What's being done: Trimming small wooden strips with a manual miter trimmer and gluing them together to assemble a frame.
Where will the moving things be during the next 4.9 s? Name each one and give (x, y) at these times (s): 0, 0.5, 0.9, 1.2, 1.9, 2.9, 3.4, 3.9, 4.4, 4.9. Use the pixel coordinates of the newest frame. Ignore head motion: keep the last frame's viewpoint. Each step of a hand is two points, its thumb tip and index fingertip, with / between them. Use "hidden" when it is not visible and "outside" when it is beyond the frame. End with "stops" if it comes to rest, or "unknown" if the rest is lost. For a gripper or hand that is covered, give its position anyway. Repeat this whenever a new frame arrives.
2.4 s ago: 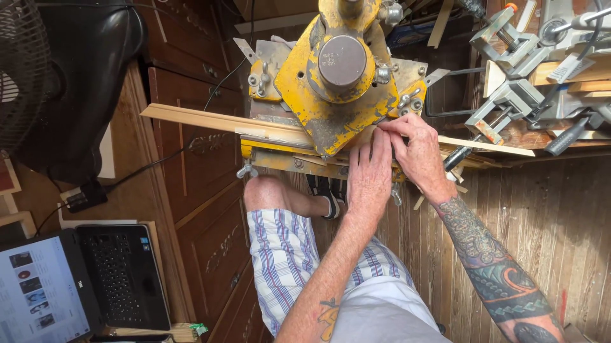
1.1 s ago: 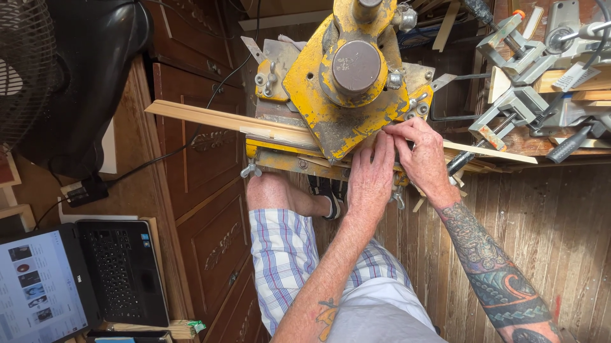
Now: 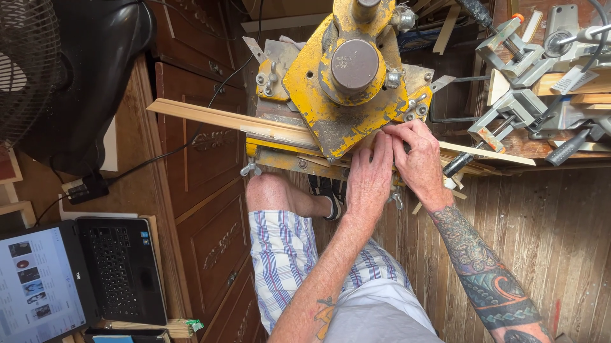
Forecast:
thin pale wooden strip: (452, 147) (452, 147) (451, 148) (451, 147) (452, 146) (454, 148) (456, 146) (455, 146) (462, 149) (535, 219)
left hand: (383, 158)/(387, 134) (384, 157)/(386, 134) (384, 157)/(386, 134) (383, 156)/(385, 134) (387, 157)/(386, 133) (389, 159)/(387, 134) (385, 157)/(387, 132) (385, 156)/(388, 133) (387, 157)/(388, 134) (447, 216)/(425, 177)
right hand: (393, 133)/(382, 129) (393, 133)/(382, 130) (392, 133)/(382, 130) (391, 132)/(381, 129) (390, 132)/(381, 129) (394, 133)/(381, 131) (394, 133)/(383, 129) (394, 132)/(384, 129) (405, 145)/(388, 129) (468, 214)/(462, 208)

